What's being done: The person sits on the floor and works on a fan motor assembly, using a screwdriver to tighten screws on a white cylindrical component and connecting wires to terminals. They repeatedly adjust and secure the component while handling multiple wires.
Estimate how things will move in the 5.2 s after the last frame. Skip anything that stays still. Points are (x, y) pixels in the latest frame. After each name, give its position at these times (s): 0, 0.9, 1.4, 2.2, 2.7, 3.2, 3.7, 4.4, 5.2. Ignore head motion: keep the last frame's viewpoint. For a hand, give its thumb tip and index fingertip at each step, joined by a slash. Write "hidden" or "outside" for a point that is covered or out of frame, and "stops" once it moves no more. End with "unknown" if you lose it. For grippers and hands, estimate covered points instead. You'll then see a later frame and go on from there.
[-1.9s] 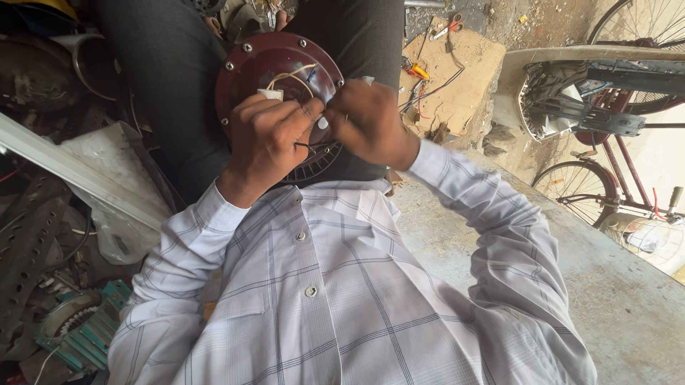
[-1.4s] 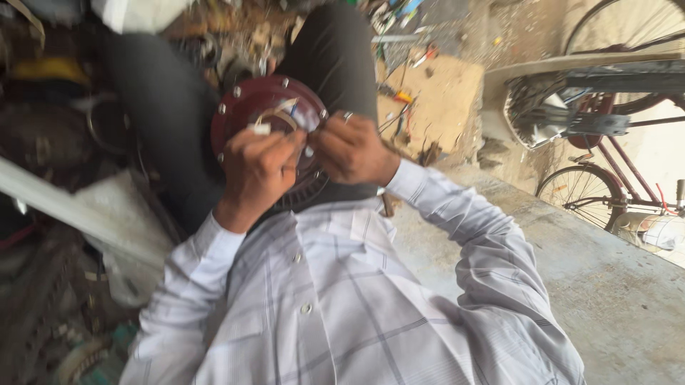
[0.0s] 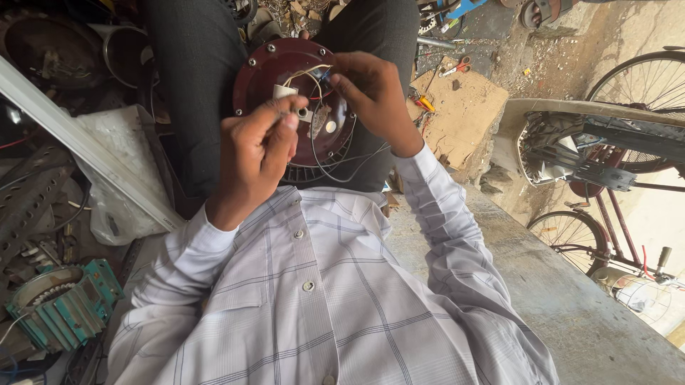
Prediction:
thin dark lead wires: (319, 160) (323, 154) (319, 149) (320, 145) (318, 147) (314, 144) (309, 137) (302, 104) (309, 117)
left hand: (291, 115)/(305, 105) (319, 90)/(318, 75) (323, 90)/(321, 84) (324, 89)/(323, 93) (322, 91)/(319, 95) (321, 86)/(307, 106) (286, 128)/(274, 108) (305, 130)/(294, 127) (319, 144)/(295, 145)
right hand: (333, 76)/(329, 64) (329, 88)/(337, 79) (342, 89)/(336, 77) (350, 98)/(343, 85) (339, 108)/(339, 94) (331, 87)/(336, 95) (296, 159)/(295, 145) (330, 112)/(330, 102) (342, 88)/(350, 85)

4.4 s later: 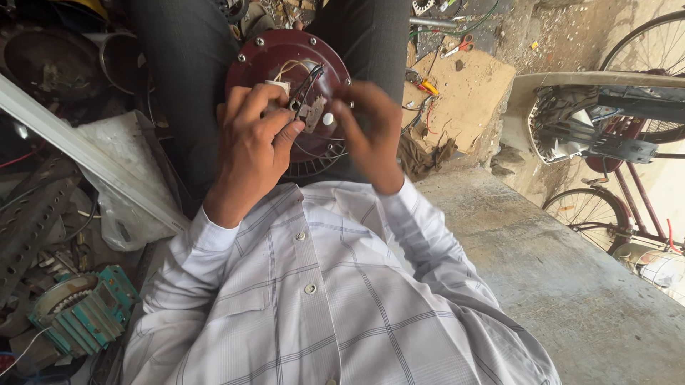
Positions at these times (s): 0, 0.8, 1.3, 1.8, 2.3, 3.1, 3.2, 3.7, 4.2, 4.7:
screwdriver with green handle and yellow shaft: hidden hidden hidden (452, 6) (356, 145) (334, 167) (343, 162) (331, 165) (322, 146) (344, 132)
thin dark lead wires: (300, 98) (308, 111) (303, 139) (304, 143) (305, 145) (309, 145) (310, 146) (310, 144) (323, 139) (314, 98)
left hand: (304, 125)/(293, 122) (320, 138)/(296, 141) (298, 112)/(280, 117) (301, 109)/(280, 114) (296, 110)/(278, 114) (304, 113)/(285, 111) (304, 112)/(286, 112) (304, 110)/(285, 112) (314, 108)/(299, 109) (324, 106)/(301, 121)
right hand: (329, 105)/(328, 93) (340, 79)/(348, 74) unknown

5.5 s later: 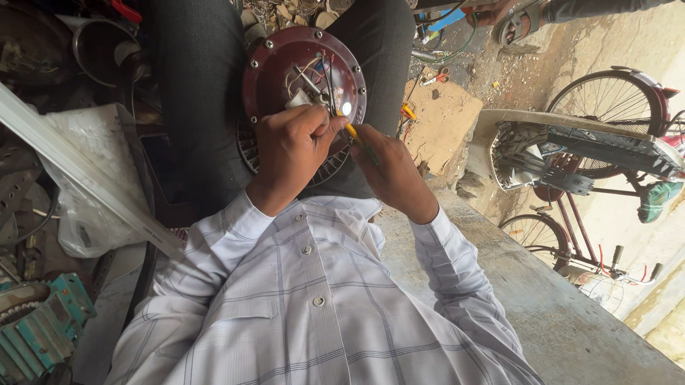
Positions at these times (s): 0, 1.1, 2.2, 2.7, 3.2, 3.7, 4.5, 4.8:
maroon round fan motor with white capacitor: (304, 88) (335, 79) (318, 69) (318, 71) (315, 70) stops
screwdriver with green handle and yellow shaft: (351, 132) (375, 140) (336, 134) (339, 133) (336, 131) (333, 129) stops
thin dark lead wires: (331, 103) (373, 100) (335, 97) (336, 95) (334, 94) (332, 93) stops
left hand: (346, 119)/(315, 135) (240, 108)/(235, 108) (340, 219)/(346, 152) (341, 223)/(348, 160) (344, 222)/(350, 161) (342, 219)/(345, 156) stops
right hand: (351, 150)/(351, 132) (367, 147)/(359, 151) (328, 142)/(324, 146) (333, 140)/(317, 148) (330, 138)/(320, 152) (328, 138)/(320, 151) (325, 138)/(319, 151) (322, 138)/(319, 150)

